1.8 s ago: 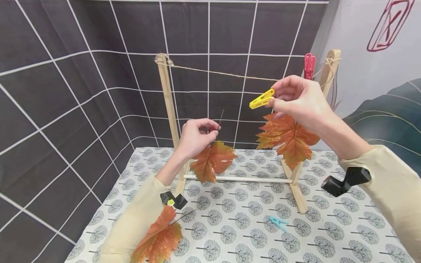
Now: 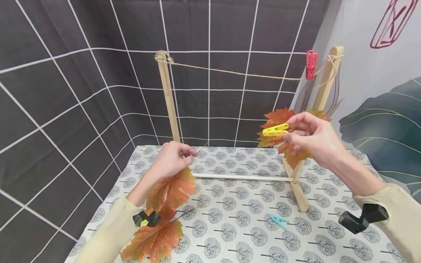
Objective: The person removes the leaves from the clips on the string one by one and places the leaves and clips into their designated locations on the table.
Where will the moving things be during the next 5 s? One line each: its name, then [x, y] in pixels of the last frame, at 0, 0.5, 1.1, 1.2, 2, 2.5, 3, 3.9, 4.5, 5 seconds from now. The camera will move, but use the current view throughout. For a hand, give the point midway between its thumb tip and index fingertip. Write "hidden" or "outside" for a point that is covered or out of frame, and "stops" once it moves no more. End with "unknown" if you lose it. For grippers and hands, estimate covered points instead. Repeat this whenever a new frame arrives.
yellow clothespin: [275, 131] [276, 143] [278, 156] [277, 158] [278, 175] [277, 187] [277, 198] [276, 213] [273, 220] [272, 225]
orange maple leaf: [172, 189] [165, 200] [160, 208] [159, 209] [155, 216] [154, 221] [153, 226] [152, 231] stops
left hand: [195, 157] [191, 167] [186, 177] [185, 179] [180, 187] [178, 193] [177, 200] [178, 207] [179, 209] [180, 212]
right hand: [289, 132] [289, 146] [291, 161] [290, 163] [292, 182] [291, 193] [291, 205] [288, 220] [283, 227] [282, 232]

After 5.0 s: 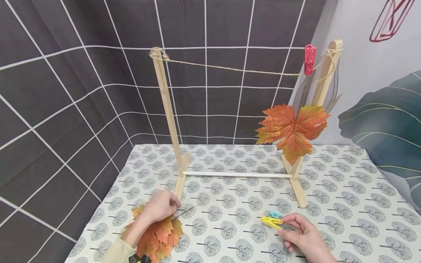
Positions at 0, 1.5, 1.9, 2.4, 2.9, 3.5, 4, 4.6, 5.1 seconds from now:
left hand: [179, 211] [180, 217] [179, 218] [180, 217] [182, 215] [190, 204] [203, 182] [218, 162] [234, 146]
right hand: [282, 229] [280, 232] [279, 232] [278, 231] [281, 228] [285, 221] [294, 201] [306, 173] [311, 151]

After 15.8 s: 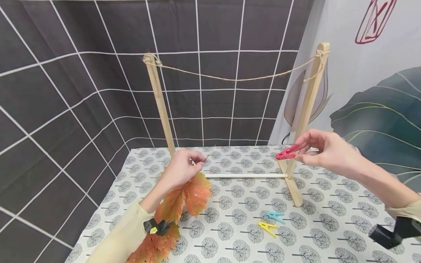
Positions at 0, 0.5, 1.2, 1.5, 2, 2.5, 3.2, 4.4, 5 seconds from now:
red clothespin: [288, 153] [287, 165] [289, 180] [290, 187] [290, 195] [289, 201] [289, 206] [289, 210] [288, 213]
orange maple leaf: [185, 196] [172, 205] [162, 210] [158, 216] [153, 224] [151, 228] [151, 231] [146, 234] [144, 235]
left hand: [206, 164] [198, 173] [189, 181] [184, 187] [178, 193] [178, 199] [179, 203] [181, 209] [181, 213]
right hand: [302, 155] [300, 167] [303, 183] [303, 191] [301, 198] [301, 206] [299, 211] [298, 216] [297, 219]

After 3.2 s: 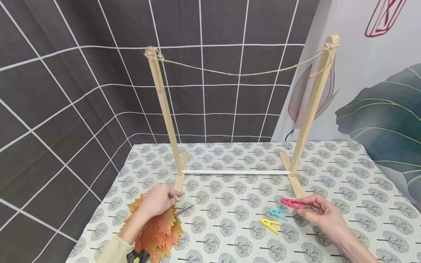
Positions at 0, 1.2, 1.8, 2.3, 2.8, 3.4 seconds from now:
left hand: [181, 199] [183, 206] [183, 209] stops
right hand: [302, 209] [301, 213] [300, 217] stops

